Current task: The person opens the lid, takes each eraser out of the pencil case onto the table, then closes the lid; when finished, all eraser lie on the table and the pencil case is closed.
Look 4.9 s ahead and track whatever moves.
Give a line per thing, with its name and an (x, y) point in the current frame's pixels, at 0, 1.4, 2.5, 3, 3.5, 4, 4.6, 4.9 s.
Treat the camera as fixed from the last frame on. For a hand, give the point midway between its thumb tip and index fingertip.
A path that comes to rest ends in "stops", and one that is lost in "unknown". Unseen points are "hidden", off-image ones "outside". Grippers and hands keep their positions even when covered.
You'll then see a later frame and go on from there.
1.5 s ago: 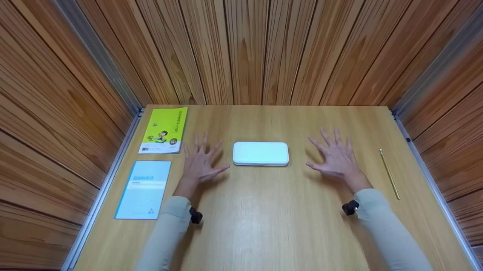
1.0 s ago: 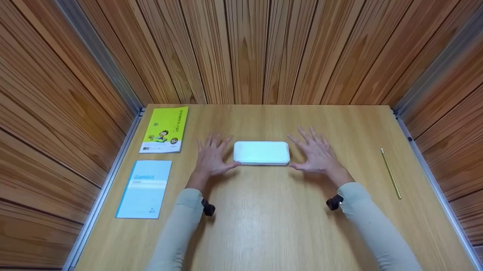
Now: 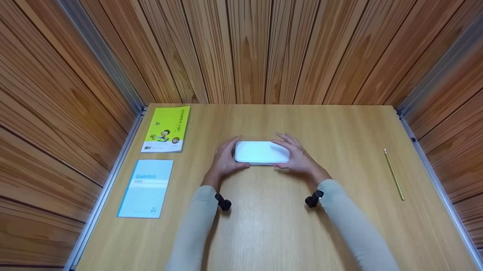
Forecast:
right hand: (275, 153) (277, 157) (278, 157) (278, 157) (278, 157) (282, 152) (282, 150) (283, 145)

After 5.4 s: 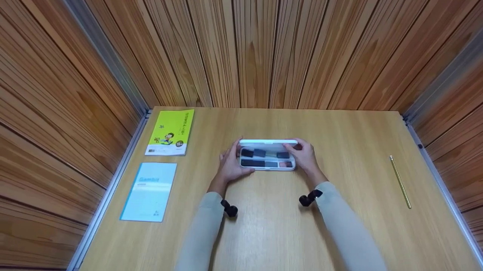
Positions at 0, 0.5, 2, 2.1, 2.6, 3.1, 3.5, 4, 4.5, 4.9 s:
right hand: (289, 143) (288, 138) (298, 146) (297, 148) (288, 152) (286, 154) stops

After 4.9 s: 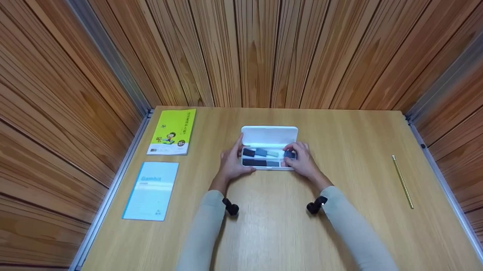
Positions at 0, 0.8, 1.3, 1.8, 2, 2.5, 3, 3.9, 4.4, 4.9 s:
blue eraser: (290, 154) (290, 150) (306, 147) (326, 147) (332, 148) (331, 150) (326, 150) stops
right hand: (288, 155) (290, 150) (306, 147) (327, 147) (332, 148) (332, 149) (332, 148) (316, 152) (295, 152) (280, 152)

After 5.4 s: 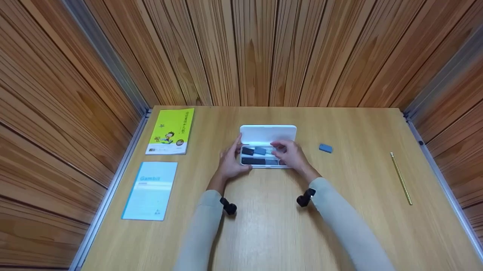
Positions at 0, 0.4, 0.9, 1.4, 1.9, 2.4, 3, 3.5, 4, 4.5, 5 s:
pale green eraser: (270, 151) (270, 151) (270, 151) (270, 151) (273, 147) (279, 144) (303, 142) (331, 147) (338, 152) stops
right hand: (275, 149) (274, 150) (274, 150) (276, 150) (278, 144) (282, 144) (307, 142) (333, 146) (342, 151) (342, 151) (332, 153)

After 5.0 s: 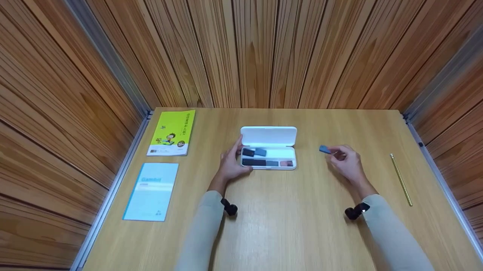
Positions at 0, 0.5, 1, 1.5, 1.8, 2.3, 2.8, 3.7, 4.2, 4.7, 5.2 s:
right hand: (332, 154) (311, 153) (289, 151) (274, 151) (269, 151) stops

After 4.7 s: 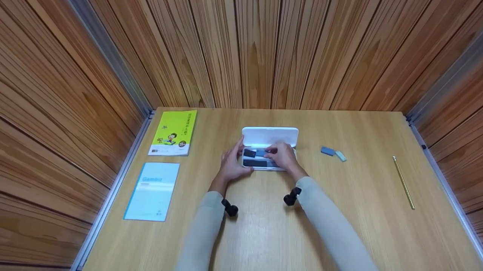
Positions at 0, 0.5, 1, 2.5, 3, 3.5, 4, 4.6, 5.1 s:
blue eraser: (261, 153) (261, 152) (263, 151) (287, 149) (311, 148) (321, 155) (321, 160) (320, 159) hidden
right hand: (268, 153) (268, 154) (270, 153) (294, 150) (319, 149) (329, 158) (329, 161) (324, 161) (305, 161)

